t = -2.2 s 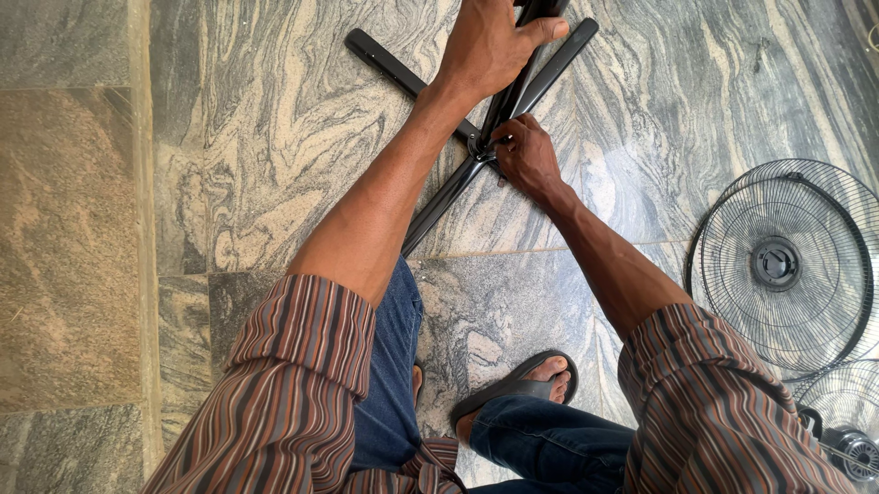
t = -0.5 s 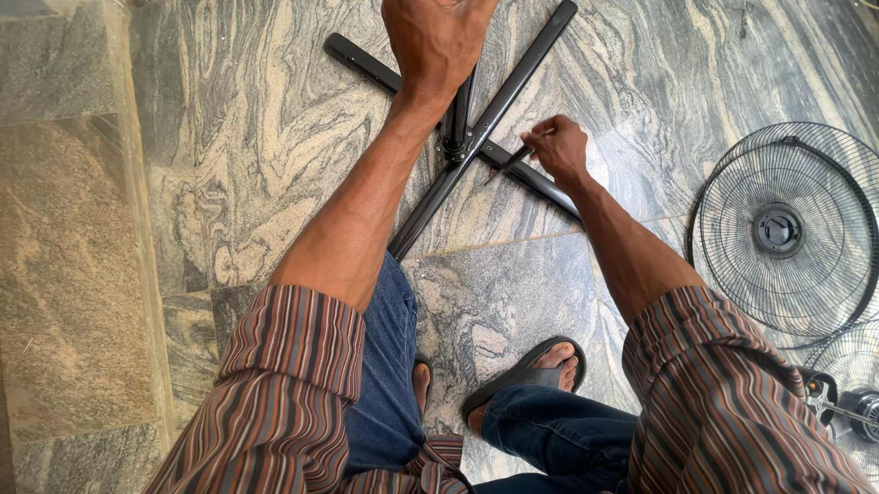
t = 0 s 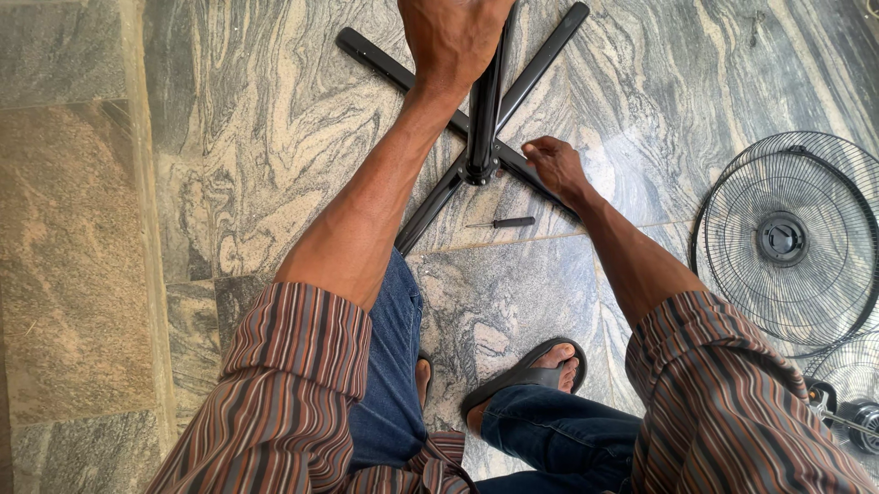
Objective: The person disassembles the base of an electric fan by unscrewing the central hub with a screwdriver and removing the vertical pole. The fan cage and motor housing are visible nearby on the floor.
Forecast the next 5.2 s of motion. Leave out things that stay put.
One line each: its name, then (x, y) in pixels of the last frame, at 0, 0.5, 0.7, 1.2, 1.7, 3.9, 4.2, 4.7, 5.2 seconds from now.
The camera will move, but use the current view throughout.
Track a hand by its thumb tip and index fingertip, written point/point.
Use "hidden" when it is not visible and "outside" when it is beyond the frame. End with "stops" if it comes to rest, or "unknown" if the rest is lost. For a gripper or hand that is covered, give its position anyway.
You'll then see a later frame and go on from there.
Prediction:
black flanged fan pole: (486, 82) (447, 91) (410, 86) (347, 75) (373, 72) (341, 73) (328, 65) (375, 55) (473, 65)
chrome inner tube with white cap: hidden hidden hidden (542, 182) (558, 121) (485, 160) (508, 173) (574, 235) (617, 279)
right hand: (527, 146)/(522, 152) (506, 179)/(493, 190) (521, 176)/(506, 192) (508, 146)/(481, 178) (547, 80)/(487, 63) (466, 180)/(479, 145) (486, 188)/(508, 174) (595, 281)/(609, 265) (621, 303)/(631, 301)

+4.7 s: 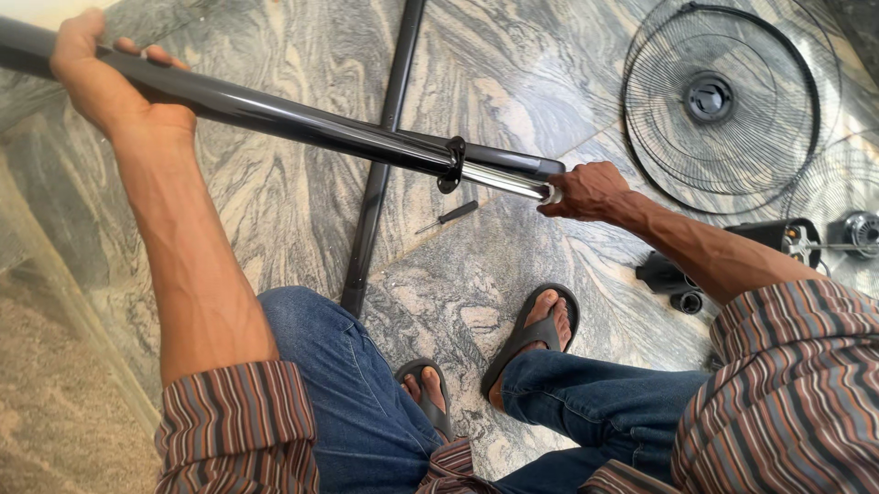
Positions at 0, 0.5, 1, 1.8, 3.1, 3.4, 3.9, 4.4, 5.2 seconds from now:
black flanged fan pole: (227, 104) (317, 69) (307, 70) (446, 90) (612, 124) (535, 36) stops
chrome inner tube with white cap: (503, 181) (553, 206) (648, 254) (616, 135) (645, 126) stops
handful of small screws: hidden hidden hidden hidden hidden hidden (595, 213) (435, 186) hidden
left hand: (90, 22)/(100, 32) outside outside (532, 6)/(500, 24) (623, 138)/(607, 101) (592, 159)/(591, 147) (477, 180)/(471, 172) (331, 211)/(324, 205) (206, 247)/(154, 205)
right hand: (537, 215)/(547, 193) (565, 226)/(575, 219) (661, 271)/(682, 274) (603, 131)/(623, 150) (619, 216)/(635, 227) (695, 205)/(687, 209) (601, 189)/(585, 191) (425, 160)/(416, 173) (290, 69)/(291, 68)

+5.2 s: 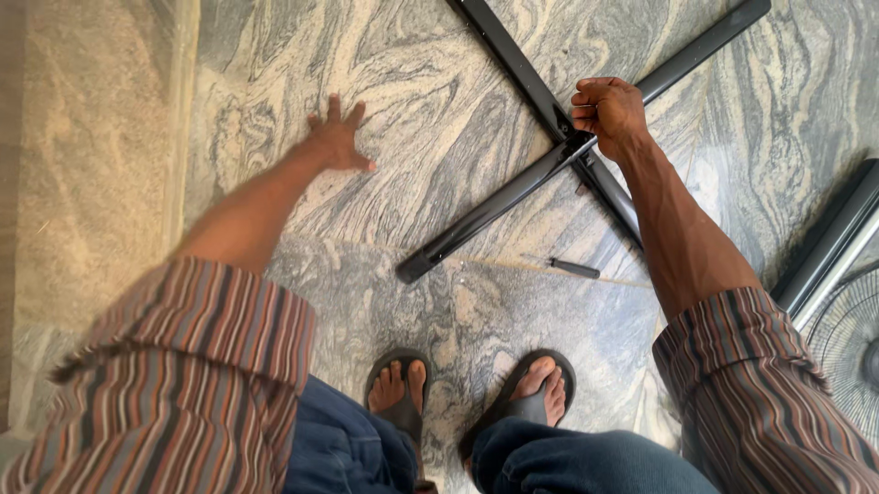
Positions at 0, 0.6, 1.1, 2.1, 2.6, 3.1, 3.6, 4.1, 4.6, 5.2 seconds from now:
handful of small screws: hidden hidden hidden hidden hidden (604, 177) (626, 315) (588, 363) (584, 360) (564, 376)
small brownish metal plate: (581, 189) (581, 189) (581, 189) (581, 189) (581, 189) (581, 189) (581, 189) (581, 189) (518, 179) (542, 335)
left hand: (373, 172)/(362, 101) (371, 168)/(357, 89) (370, 158)/(357, 79) (371, 148)/(358, 70) (371, 148)/(353, 70) (352, 135)/(336, 58) (517, 182)/(529, 180) (518, 195)/(547, 178) (534, 201)/(533, 189) (560, 328)/(556, 328)
right hand: (582, 88)/(582, 87) (551, 13)/(551, 15) outside outside (565, 24)/(568, 44) (691, 175)/(623, 148) (658, 303)/(641, 299) (623, 354)/(611, 350) (616, 352)/(603, 348) (590, 370)/(580, 366)

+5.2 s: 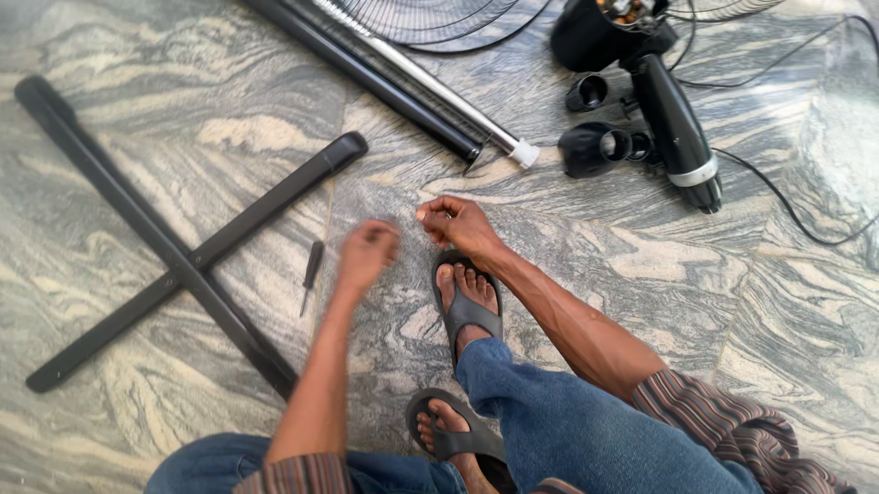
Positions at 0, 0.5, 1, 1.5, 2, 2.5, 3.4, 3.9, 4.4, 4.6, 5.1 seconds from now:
black base bar: (185, 269) (185, 269) (185, 269) (185, 269) (185, 269) (185, 269) (185, 269) (185, 269) (185, 269) (185, 269) (132, 248)
handful of small screws: (442, 226) (577, 206) (612, 199) (600, 198) (597, 195) (591, 199) (575, 181) stops
small brownish metal plate: (421, 224) (570, 201) (582, 185) stops
left hand: (390, 233)/(394, 233) (484, 269)/(481, 245) (480, 278)/(479, 258) (482, 280)/(480, 261) (482, 278)/(478, 260) (485, 278)/(482, 259) (436, 236)/(439, 228) (224, 299)/(173, 316) (239, 299)/(206, 305) (239, 298)/(212, 300) (235, 298)/(221, 297)
right hand: (421, 217)/(423, 221) (580, 180)/(580, 186) (611, 204)/(610, 192) (611, 217)/(606, 195) (616, 193)/(605, 175) (604, 198)/(600, 190) (518, 193)/(516, 187) (293, 230)/(282, 222) (216, 230)/(192, 216) (212, 230)/(197, 215) (213, 230)/(190, 219)

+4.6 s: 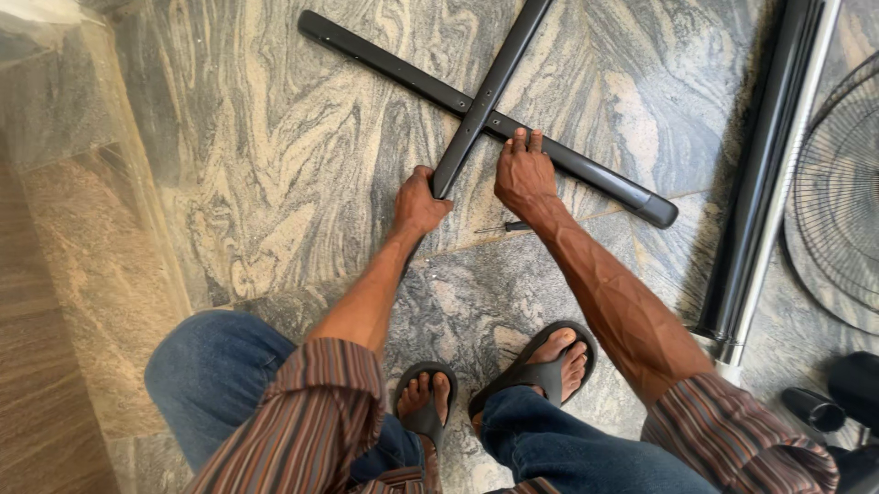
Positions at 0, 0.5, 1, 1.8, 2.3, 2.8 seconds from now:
black base bar: (479, 113) (472, 106) (487, 114) (472, 143) (598, 163) (681, 168)
black notched base bar: (481, 115) (481, 115) (481, 115) (538, 146) (735, 183) (753, 191)
left hand: (448, 205)/(433, 179) (444, 199)/(436, 182) (457, 211)/(446, 190) (474, 249)/(463, 232) (572, 260)/(556, 246) (641, 251)/(610, 218)
right hand: (509, 162)/(512, 138) (507, 160)/(505, 132) (511, 163)/(506, 135) (607, 217)/(617, 199) (666, 277)/(707, 277) (664, 295)/(710, 283)

